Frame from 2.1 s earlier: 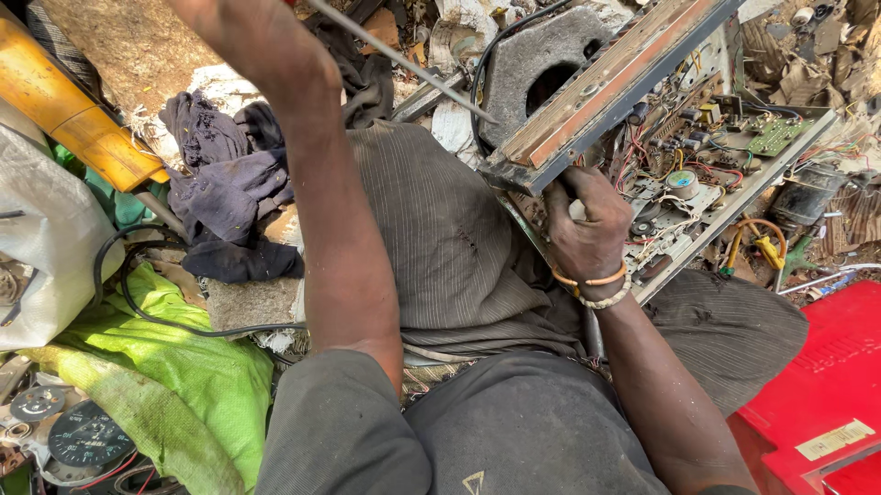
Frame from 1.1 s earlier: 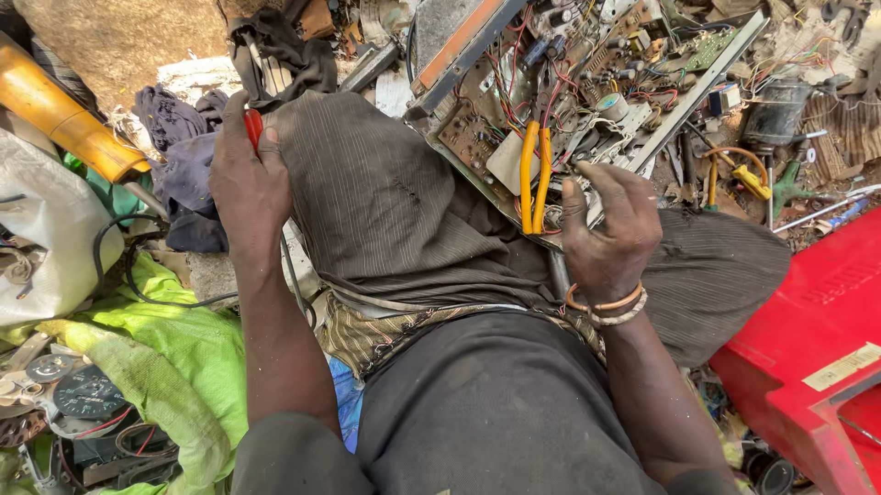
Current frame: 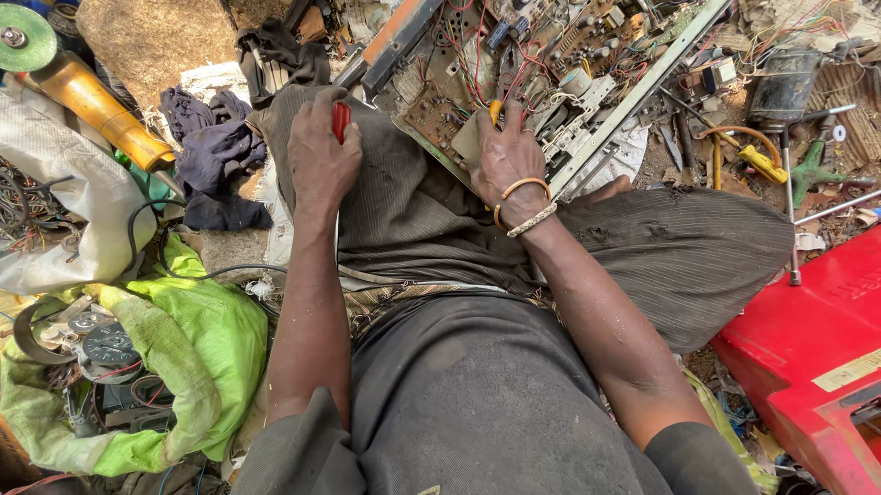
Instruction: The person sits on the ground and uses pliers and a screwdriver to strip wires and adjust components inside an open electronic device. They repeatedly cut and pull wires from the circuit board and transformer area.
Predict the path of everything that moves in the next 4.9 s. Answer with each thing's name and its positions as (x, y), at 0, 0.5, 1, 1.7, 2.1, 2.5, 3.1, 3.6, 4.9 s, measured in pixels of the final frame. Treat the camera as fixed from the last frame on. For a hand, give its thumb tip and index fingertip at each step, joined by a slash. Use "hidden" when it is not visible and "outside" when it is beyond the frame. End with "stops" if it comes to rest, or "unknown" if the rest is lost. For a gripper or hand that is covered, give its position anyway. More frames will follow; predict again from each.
red-handled screwdriver: (339, 172) (387, 183) stops
yellow-handled pliers: (501, 113) (494, 133) (531, 148) (446, 157) (446, 150) (442, 134) (452, 125) (455, 134) (579, 215)
open electronic device chassis: (530, 76) (531, 79) (528, 79) (533, 88) (536, 86) (532, 86) (547, 75) (537, 60) (483, 53)
left hand: (351, 128)/(338, 96) (378, 85)/(371, 65) (378, 86)/(368, 65) (375, 84)/(371, 67) (374, 84)/(371, 64) (373, 77)/(368, 59) (380, 80)/(370, 45) (378, 85)/(367, 47) (362, 11)/(357, 7)
right hand: (477, 172)/(483, 111) (481, 172)/(493, 103) (503, 187)/(520, 119) (430, 139)/(423, 133) (432, 127)/(420, 138) (441, 137)/(437, 93) (441, 132)/(442, 93) (437, 123)/(431, 131) (565, 212)/(578, 193)

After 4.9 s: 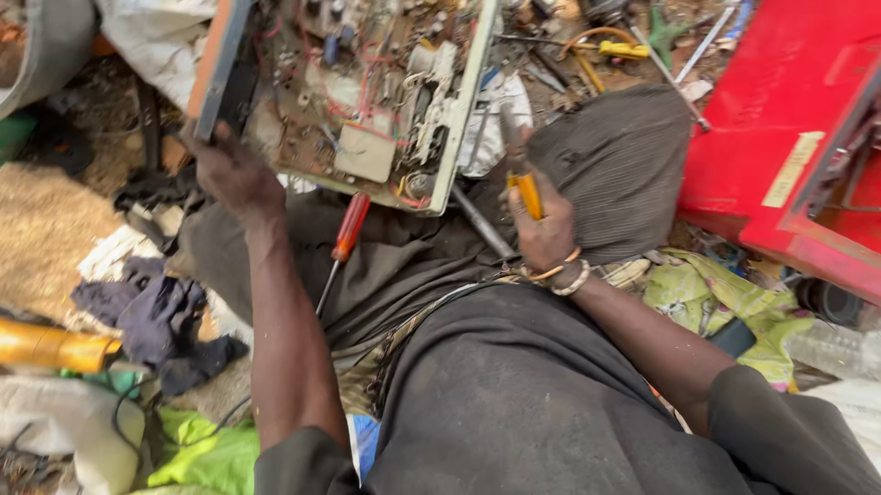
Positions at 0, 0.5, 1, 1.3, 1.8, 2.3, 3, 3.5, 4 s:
yellow-handled pliers: (522, 182) (554, 114) (489, 158) (521, 125) stops
blue-handled metal snips: hidden (512, 99) (512, 99) (512, 99) (504, 70) (703, 24) (661, 46) stops
open electronic device chassis: (351, 83) (337, 67) (327, 60) (322, 57) (284, 52) (318, 46) (365, 63) (378, 62) (375, 66)
left hand: (212, 120)/(208, 116) (113, 3)/(117, 17) unknown
right hand: (507, 187)/(509, 162) (541, 108)/(542, 104) (487, 116)/(476, 92) (476, 127)/(475, 99) (496, 106)/(487, 98) (640, 52)/(664, 26) (435, 104)/(447, 50) (416, 125)/(486, 35) (426, 128)/(477, 38)

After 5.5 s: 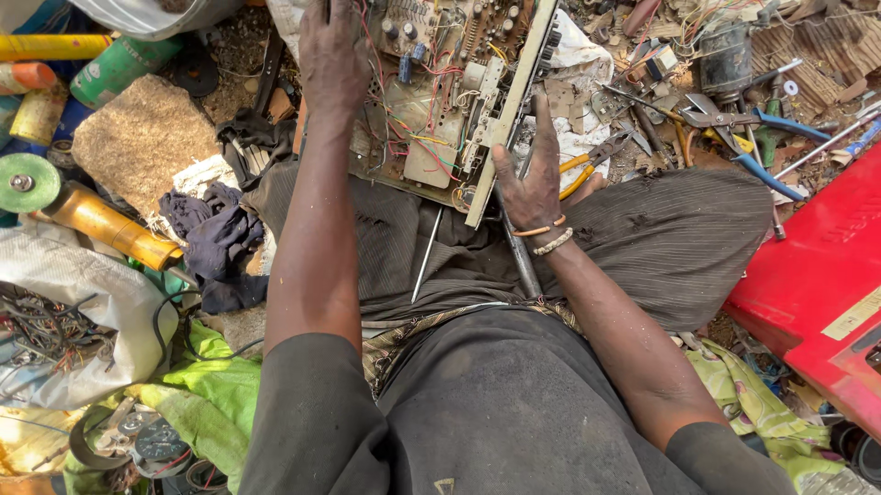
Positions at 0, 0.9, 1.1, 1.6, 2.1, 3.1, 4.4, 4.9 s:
blue-handled metal snips: (747, 131) (740, 118) (726, 123) (781, 116) (778, 189) (630, 192) (499, 143) (501, 152)
open electronic device chassis: (427, 89) (407, 64) (406, 82) (414, 78) (467, 108) stops
small green circuit board: hidden hidden hidden hidden (659, 62) (451, 104) (438, 148) (438, 154)
left hand: (354, 43)/outside (332, 37)/(341, 22) (336, 53)/(334, 19) (549, 47)/(549, 29) (637, 67)/(637, 70) (442, 119)/(439, 109) (430, 156)/(425, 148) (421, 147)/(419, 142)
right hand: (492, 152)/(541, 104) (697, 142)/(753, 104) (702, 160)/(738, 135) (802, 131)/(812, 121) (754, 176)/(749, 162) (630, 205)/(600, 166) (559, 167)/(541, 105) (542, 165)/(545, 124)

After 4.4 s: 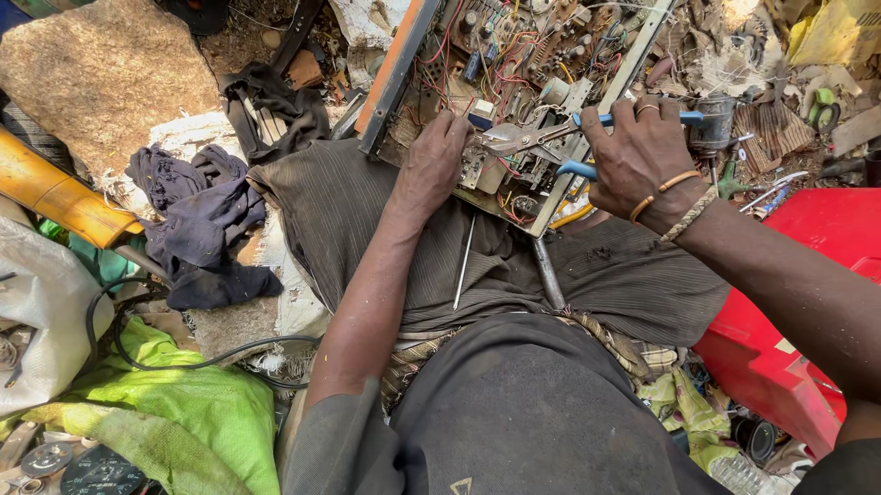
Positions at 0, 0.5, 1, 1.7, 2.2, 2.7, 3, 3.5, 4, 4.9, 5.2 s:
blue-handled metal snips: (557, 138) (551, 147) (597, 177) (528, 153) (529, 156) (646, 149) (672, 186) (632, 206) (543, 143) (650, 139) (640, 120)
small green circuit board: (478, 131) (482, 137) (478, 149) (482, 132) (459, 165) (459, 165) (459, 165) (458, 163) (491, 200) (513, 150) (508, 147)
bundle of colored wires: hidden hidden hidden hidden hidden hidden hidden (469, 91) (469, 91) (558, 37) (645, 31)
left hand: (465, 138)/(463, 129) (463, 126)/(461, 121) (461, 160)/(434, 161) (451, 160)/(434, 163) (191, 289)/(207, 291) outside (451, 201)/(406, 169) (465, 198)/(472, 208) (452, 201)/(445, 197) (576, 97)/(592, 108) (660, 101)/(638, 119)
right hand: (599, 171)/(596, 109) (579, 167)/(587, 128) (617, 220)/(638, 162) (570, 187)/(561, 131) (560, 190)/(564, 142) (634, 200)/(670, 152) (645, 232)/(689, 178) (600, 261)/(599, 216) (497, 209)/(504, 164) (664, 186)/(712, 123) (668, 164)/(723, 91)

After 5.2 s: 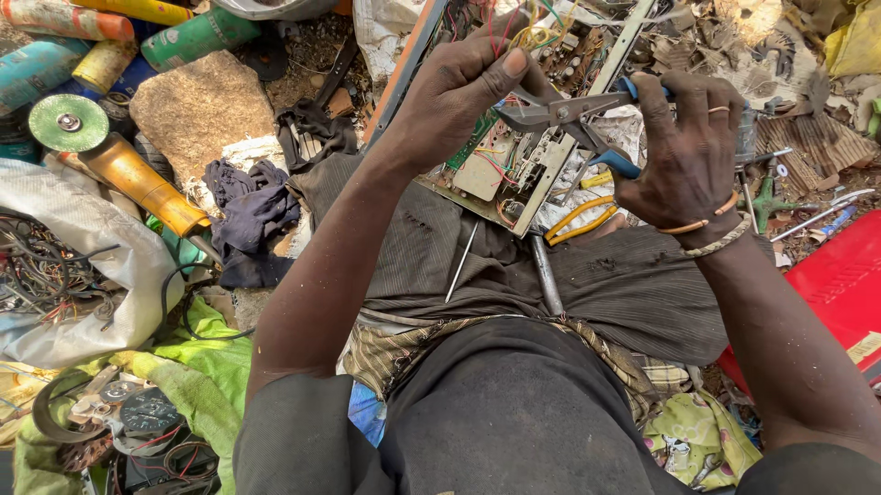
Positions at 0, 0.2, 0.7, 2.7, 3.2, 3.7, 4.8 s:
blue-handled metal snips: (585, 117) (577, 105) (602, 104) hidden hidden hidden (729, 183)
small green circuit board: (472, 140) (495, 119) (516, 114) (461, 54) stops
bundle of colored wires: (534, 28) (544, 15) (535, 6) outside hidden hidden hidden
left hand: (519, 64)/(534, 92) (547, 44)/(534, 71) (554, 26)/(497, 60) outside outside (164, 263)/(148, 258) unknown
right hand: (621, 158)/(645, 85) (619, 155)/(635, 77) (632, 156)/(669, 73) unknown

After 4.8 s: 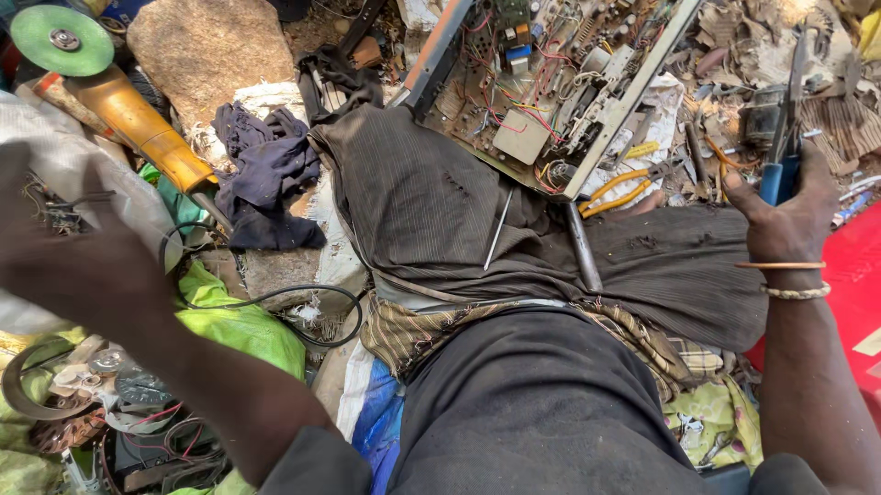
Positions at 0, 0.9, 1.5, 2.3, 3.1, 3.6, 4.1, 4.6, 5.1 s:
red-handled screwdriver: (502, 216) (503, 188) (506, 230) hidden hidden hidden hidden hidden hidden
blue-handled metal snips: (785, 138) (780, 167) (794, 182) (873, 244) (648, 103) (682, 114) (668, 113) (672, 112) (641, 107)
open electronic device chassis: (551, 69) (551, 69) (551, 69) (551, 69) (550, 107) (562, 107) (552, 111) stops
right hand: (726, 181)/(782, 155) (726, 198)/(771, 167) (755, 178)/(786, 158) (843, 225)/(863, 214) (621, 144)/(677, 99) (632, 136)/(701, 111) (629, 138)/(701, 110) (633, 140)/(702, 108) (612, 141)/(667, 101)

